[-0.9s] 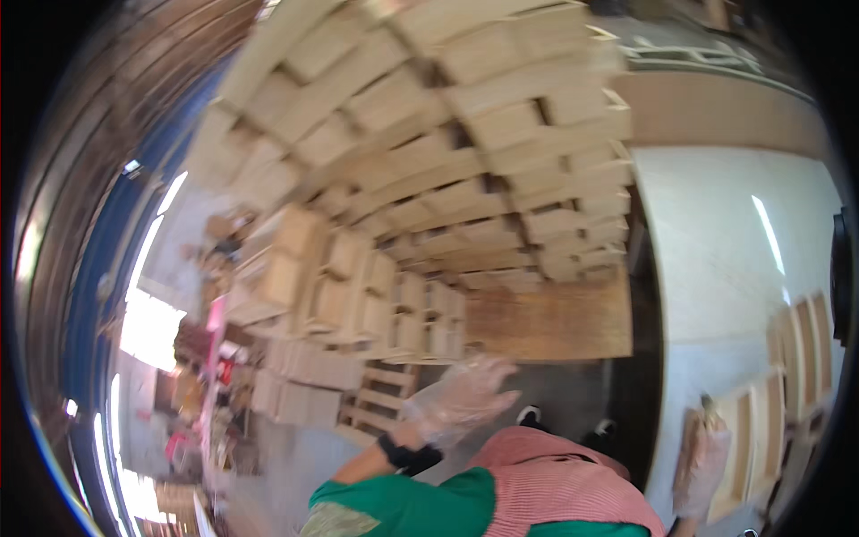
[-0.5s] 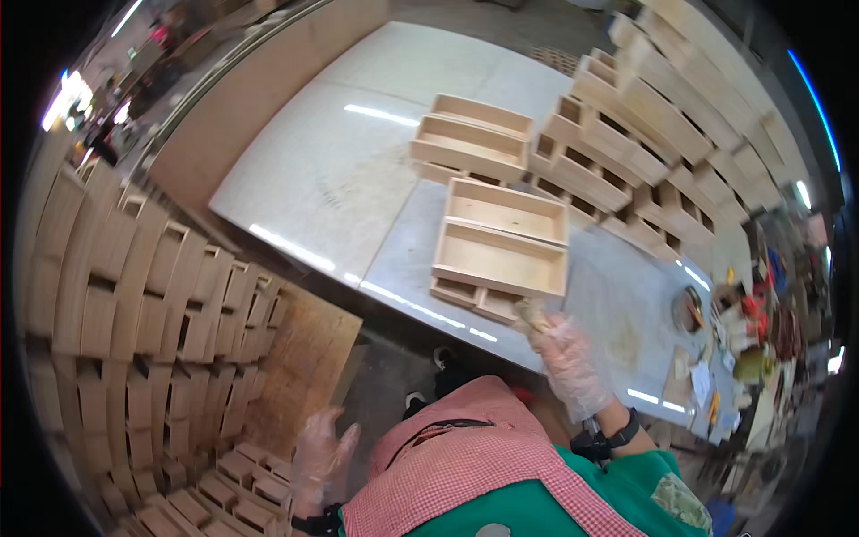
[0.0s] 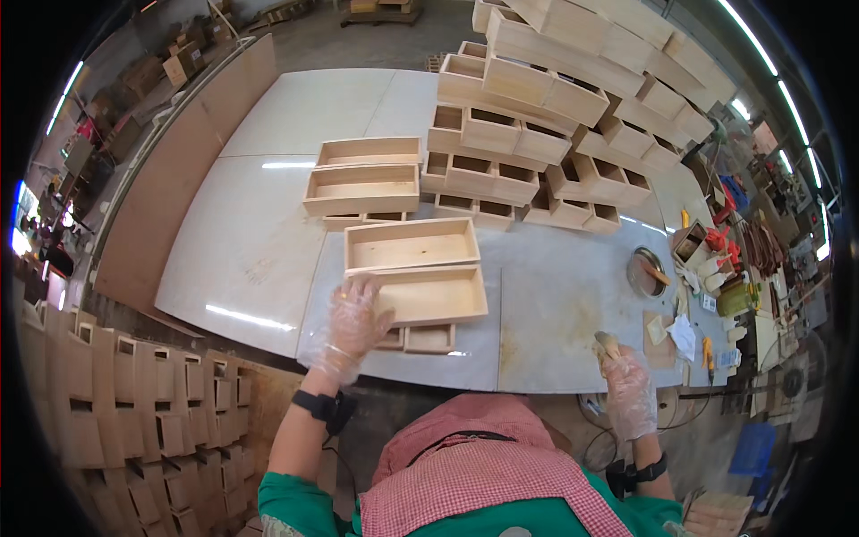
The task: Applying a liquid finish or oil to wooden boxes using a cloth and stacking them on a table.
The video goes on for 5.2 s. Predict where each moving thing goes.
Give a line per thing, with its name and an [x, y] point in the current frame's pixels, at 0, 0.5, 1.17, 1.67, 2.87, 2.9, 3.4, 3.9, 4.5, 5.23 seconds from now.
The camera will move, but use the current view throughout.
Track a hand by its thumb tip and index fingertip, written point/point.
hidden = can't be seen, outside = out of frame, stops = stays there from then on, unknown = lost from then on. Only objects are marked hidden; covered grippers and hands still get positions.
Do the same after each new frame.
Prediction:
pair of long wooden boxes: [415, 273] [459, 262] [578, 328] [558, 325] [578, 322] [578, 322] [581, 322] [579, 324] [572, 325] [571, 325]
stained wad of cloth: [607, 346] [677, 282] [616, 310] [592, 304] [635, 274] [635, 274] [645, 273] [631, 295] [601, 304] [501, 278]
left hand: [390, 314]/[380, 282] [410, 286]/[400, 278] [515, 330]/[510, 306] [502, 334]/[490, 326] [502, 335]/[503, 324] [502, 335]/[503, 324] [503, 335]/[508, 323] [504, 333]/[506, 317] [502, 332]/[501, 320] [512, 333]/[507, 306]
right hand: [609, 359]/[607, 351] [670, 295]/[673, 289] [614, 324]/[612, 316] [588, 315]/[586, 310] [637, 277]/[637, 280] [636, 278]/[637, 280] [643, 280]/[642, 272] [628, 309]/[631, 299] [603, 310]/[599, 303] [513, 299]/[505, 293]

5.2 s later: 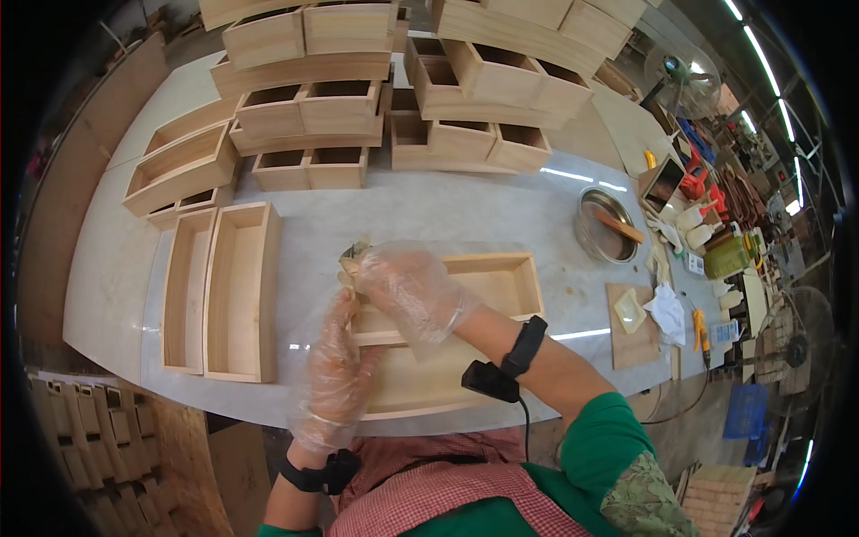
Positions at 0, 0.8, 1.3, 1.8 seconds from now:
stained wad of cloth: [354, 260] [534, 304] [360, 283] [356, 284]
left hand: [376, 346]/[360, 304] [379, 344]/[360, 306] [379, 377]/[360, 339] [379, 375]/[357, 340]
right hand: [378, 291]/[366, 282] [540, 325]/[532, 307] [384, 317]/[363, 299] [382, 318]/[367, 302]

